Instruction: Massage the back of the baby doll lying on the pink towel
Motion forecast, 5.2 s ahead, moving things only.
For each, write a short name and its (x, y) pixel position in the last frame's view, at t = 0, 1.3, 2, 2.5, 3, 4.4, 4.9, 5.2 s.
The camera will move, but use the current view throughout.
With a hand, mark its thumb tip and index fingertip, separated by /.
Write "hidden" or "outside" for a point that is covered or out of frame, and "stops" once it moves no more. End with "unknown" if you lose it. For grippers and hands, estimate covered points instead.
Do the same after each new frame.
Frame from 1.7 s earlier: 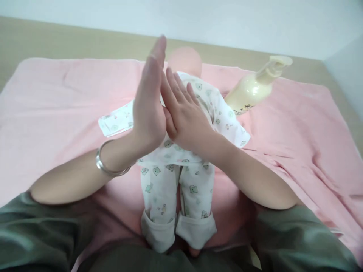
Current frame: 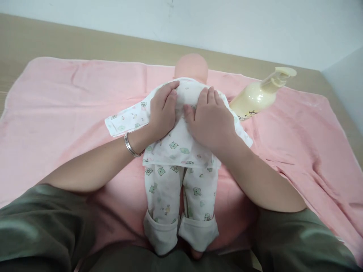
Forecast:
left hand: (174, 88)/(180, 85) (184, 103)/(185, 86) (185, 93)/(181, 85) (190, 107)/(192, 92) unknown
right hand: (185, 108)/(200, 88) (190, 100)/(198, 88) (189, 108)/(193, 90) (193, 99)/(199, 86) (189, 102)/(191, 86) (189, 111)/(196, 93) (191, 101)/(198, 87) (188, 106)/(193, 98)

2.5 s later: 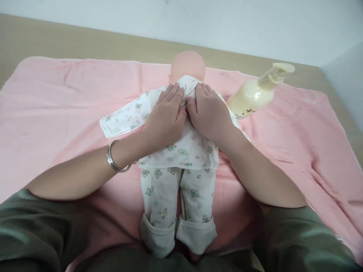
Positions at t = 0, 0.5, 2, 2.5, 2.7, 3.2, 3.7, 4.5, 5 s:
right hand: (190, 98)/(196, 85) (185, 101)/(187, 85) (186, 111)/(192, 92) (187, 100)/(195, 85) (184, 105)/(189, 97) (186, 101)/(190, 87) (185, 106)/(192, 96) (187, 103)/(188, 95) (185, 102)/(191, 85)

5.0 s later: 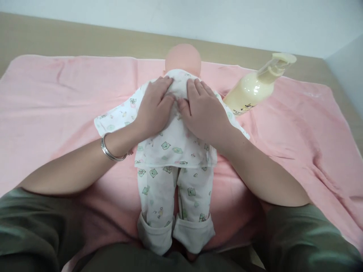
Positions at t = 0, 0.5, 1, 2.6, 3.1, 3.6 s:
right hand: (180, 99)/(187, 80) (190, 88)/(185, 66) (175, 106)/(165, 83) (173, 112)/(166, 91) (228, 66)/(216, 20) (307, 7)/outside

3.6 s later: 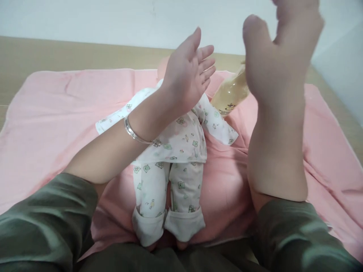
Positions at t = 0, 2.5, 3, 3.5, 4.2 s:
right hand: (256, 25)/outside (79, 81)/(119, 38) (127, 122)/(126, 62) (168, 100)/(166, 87) (165, 110)/(170, 88)

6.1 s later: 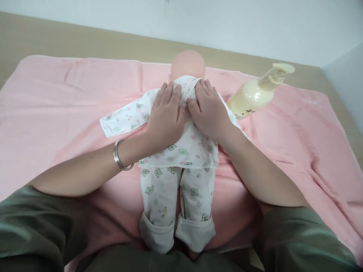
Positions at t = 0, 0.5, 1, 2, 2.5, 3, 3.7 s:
left hand: (182, 105)/(181, 86) (182, 104)/(180, 86) (175, 98)/(180, 85) (186, 104)/(181, 86) (180, 104)/(176, 85) (176, 96)/(178, 82) (175, 99)/(178, 83)
right hand: (189, 98)/(194, 82) (188, 99)/(191, 84) (187, 110)/(191, 94) (187, 102)/(190, 82) (189, 100)/(193, 84) (187, 107)/(190, 94) (188, 102)/(191, 88)

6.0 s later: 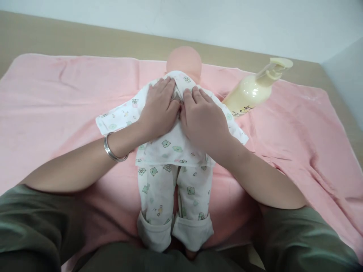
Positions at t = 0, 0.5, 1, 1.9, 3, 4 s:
left hand: (174, 101)/(174, 81) (177, 99)/(180, 81) (172, 98)/(171, 80) (174, 93)/(178, 78) (175, 97)/(176, 79) (177, 98)/(176, 82)
right hand: (185, 107)/(185, 89) (183, 100)/(185, 80) (183, 105)/(187, 85) (181, 109)/(179, 90) (181, 98)/(186, 79) (181, 98)/(183, 79)

